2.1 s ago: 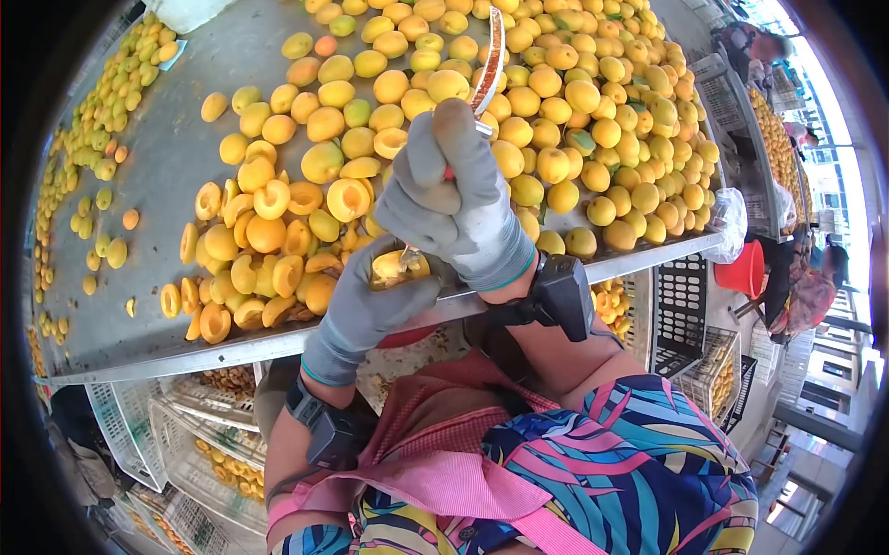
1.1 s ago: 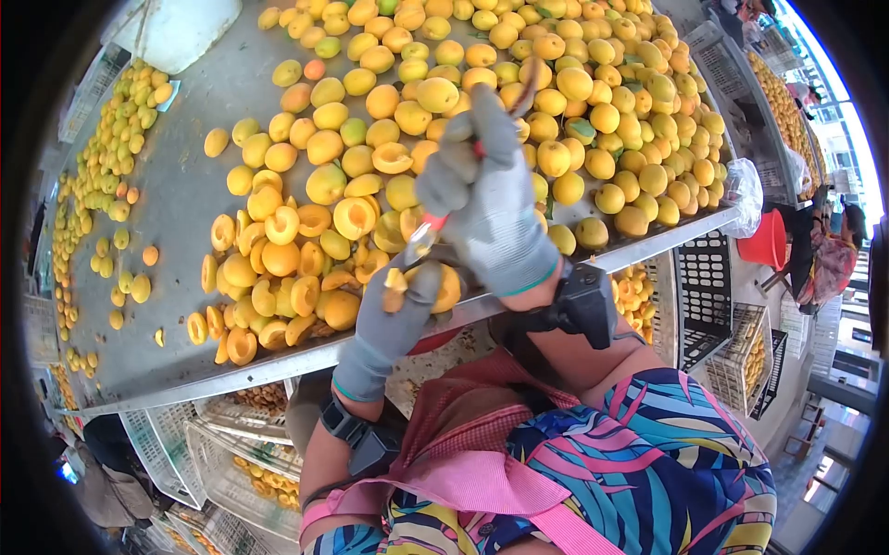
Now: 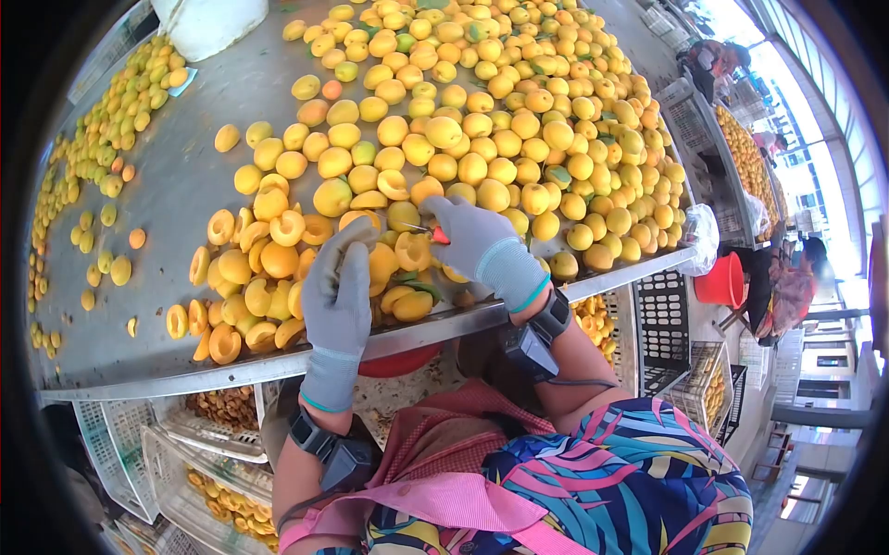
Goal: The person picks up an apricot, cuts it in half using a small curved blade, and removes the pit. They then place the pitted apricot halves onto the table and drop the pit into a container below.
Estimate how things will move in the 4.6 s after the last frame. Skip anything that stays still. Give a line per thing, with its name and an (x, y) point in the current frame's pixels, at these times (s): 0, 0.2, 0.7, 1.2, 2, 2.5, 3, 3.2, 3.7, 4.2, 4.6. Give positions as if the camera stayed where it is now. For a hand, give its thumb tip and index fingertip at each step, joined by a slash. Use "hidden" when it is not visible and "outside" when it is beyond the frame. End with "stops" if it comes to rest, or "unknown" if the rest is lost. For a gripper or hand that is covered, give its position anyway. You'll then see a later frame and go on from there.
curved knife with red handle: (436, 234) (439, 226) (440, 201) (395, 229) (390, 248) (385, 245) (383, 243) (390, 249) (388, 254) stops
yellow apricot: hidden hidden (381, 232) (356, 225) (357, 232) (350, 226) (348, 227) (351, 230) stops
left hand: (355, 248)/(360, 224) (359, 250)/(362, 226) (353, 236)/(385, 214) (314, 222)/(364, 204) (364, 239)/(363, 210) (359, 232)/(351, 208) (355, 231)/(349, 206) (355, 242)/(352, 218) (354, 240)/(351, 219) (359, 239)/(341, 212) (352, 242)/(337, 218)
right hand: (435, 246)/(433, 206) (440, 237)/(430, 201) (411, 228)/(399, 192) (392, 254)/(387, 186) (381, 268)/(374, 194) (372, 266)/(369, 196) (370, 267)/(368, 196) (376, 270)/(373, 198) (372, 274)/(372, 207) (365, 275)/(363, 204) (365, 273)/(365, 196)

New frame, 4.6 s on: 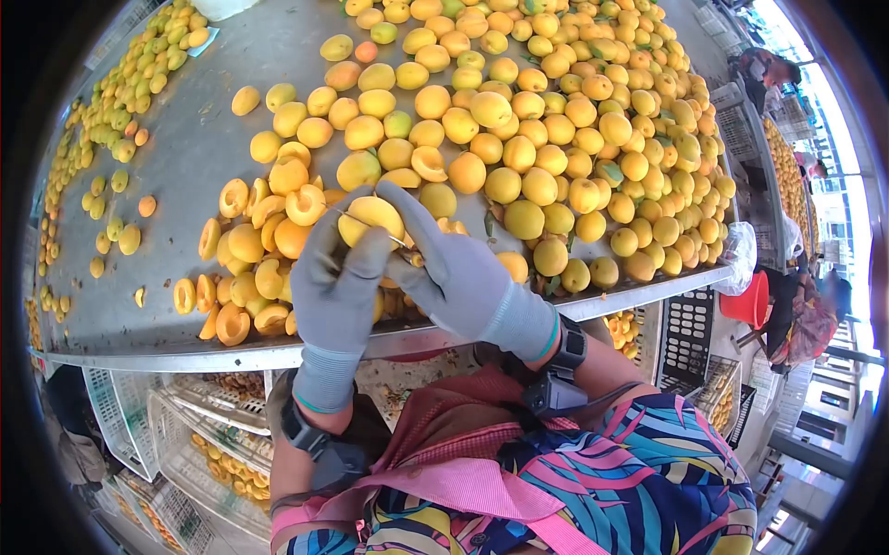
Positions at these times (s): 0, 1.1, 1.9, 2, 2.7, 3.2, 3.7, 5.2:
curved knife with red handle: (410, 254) (430, 257) (392, 282) (388, 286) (409, 349) (436, 354) (435, 290) (401, 272)
yellow apricot: (371, 223) (377, 249) (343, 256) (341, 263) (364, 328) (391, 342) (386, 273) (352, 247)
left hand: (376, 236)/(362, 202) (381, 272)/(370, 244) (369, 266)/(344, 221) (371, 270)/(347, 240) (404, 341)/(394, 298) (435, 358)/(420, 310) (409, 299)/(390, 237) (370, 266)/(355, 223)
right hand: (389, 271)/(396, 181) (411, 293)/(406, 251) (379, 302)/(373, 220) (376, 308)/(362, 227) (384, 363)/(333, 294) (426, 365)/(355, 320) (402, 310)/(390, 195) (394, 298)/(379, 208)

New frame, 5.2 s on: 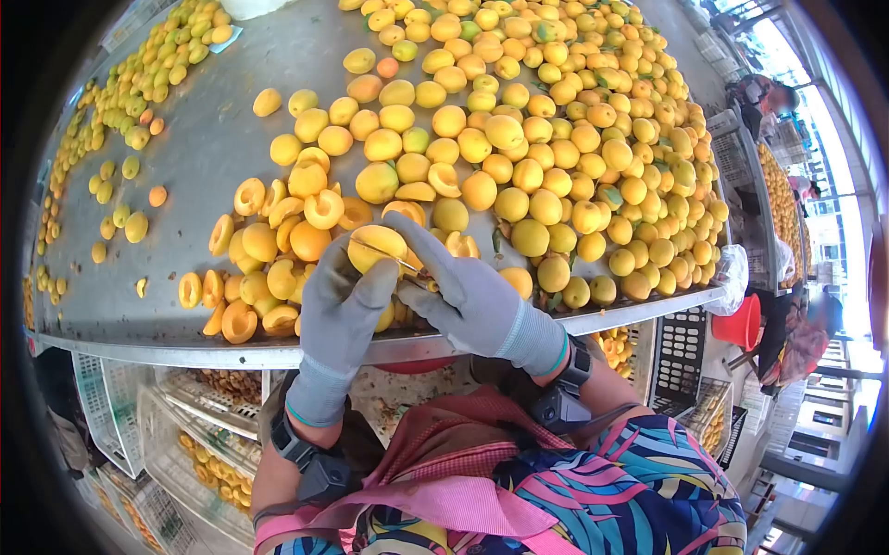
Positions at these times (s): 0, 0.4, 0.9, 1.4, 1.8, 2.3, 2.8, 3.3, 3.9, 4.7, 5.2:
curved knife with red handle: (421, 276) (416, 285) (420, 318) (427, 341) (437, 329) (440, 282) (475, 248) (562, 223) (578, 219) (538, 198) (584, 180)
yellow apricot: (376, 250) (372, 260) (382, 292) (386, 329) (389, 328) (371, 274) (368, 252) (419, 280) (432, 280) (442, 291) (453, 264)
left hand: (395, 268)/(379, 228) (400, 269)/(378, 237) (423, 303)/(400, 266) (420, 342)/(414, 309) (405, 341)/(400, 298) (399, 279)/(384, 245) (400, 257)/(372, 209) (453, 297)/(432, 250) (477, 291)/(449, 260) (489, 299)/(473, 259) (483, 289)/(482, 250)
right hand: (413, 301)/(404, 215) (401, 308)/(392, 224) (393, 343)/(359, 257) (405, 363)/(359, 303) (411, 365)/(372, 309) (405, 299)/(399, 237) (446, 259)/(455, 191) (532, 198)/(578, 122) (526, 200)/(518, 193) (509, 182)/(490, 222) (605, 143)/(578, 179)

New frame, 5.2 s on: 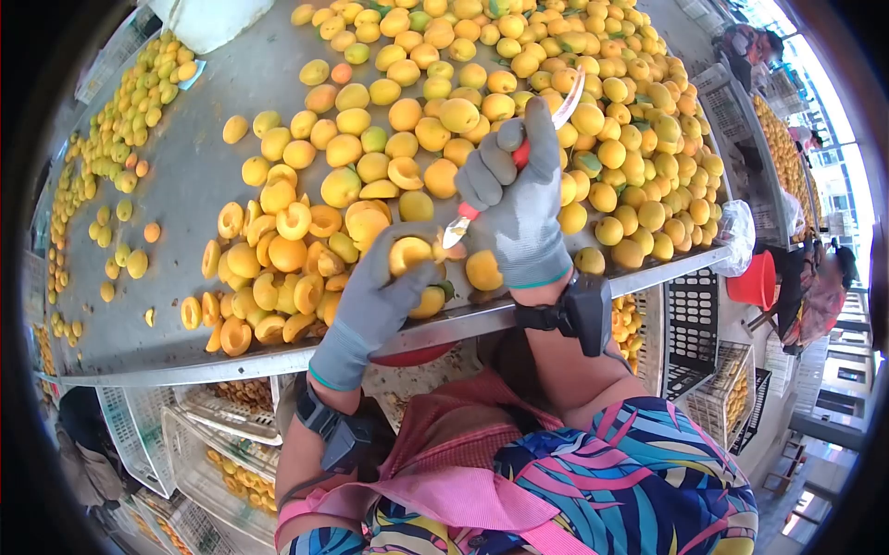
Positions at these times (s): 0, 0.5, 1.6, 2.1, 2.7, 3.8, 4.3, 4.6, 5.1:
curved knife with red handle: (525, 150) (467, 149) (445, 170) (436, 189) (392, 229) (400, 230) (398, 238) stops
yellow apricot: (410, 257) (276, 315) hidden hidden hidden hidden hidden hidden hidden
orange-yellow apricot: hidden hidden hidden (369, 218) (350, 224) (362, 217) (356, 224) stops
left hand: (442, 278)/(438, 239) (286, 293)/(288, 287) (203, 366)/(185, 337) (361, 224)/(363, 184) (352, 247)/(354, 191) (366, 239)/(376, 207) (369, 243)/(364, 205) (358, 241)/(352, 212) (363, 235)/(362, 208)
right hand: (545, 106)/(516, 150) (441, 154)/(450, 138) (446, 205)/(438, 159) (412, 220)/(402, 146) (388, 253)/(379, 177) (388, 258)/(391, 174) (387, 264)/(380, 185) (375, 263)/(374, 182) (381, 264)/(381, 184)

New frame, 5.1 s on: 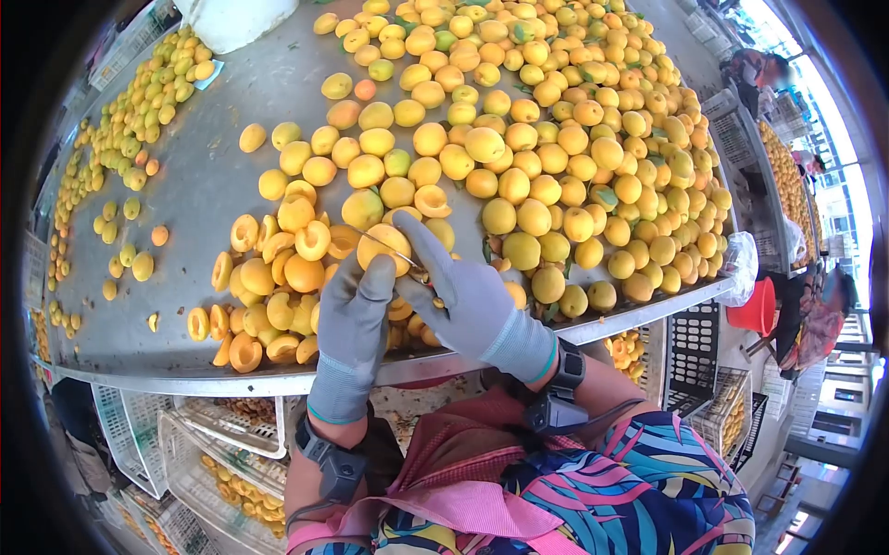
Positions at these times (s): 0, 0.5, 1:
orange-yellow apricot: (383, 251) (379, 252) (367, 267)
left hand: (391, 265)/(386, 235) (389, 262)/(374, 223) (401, 270)/(375, 251)
right hand: (407, 295)/(411, 214) (403, 295)/(407, 212) (397, 308)/(391, 224)

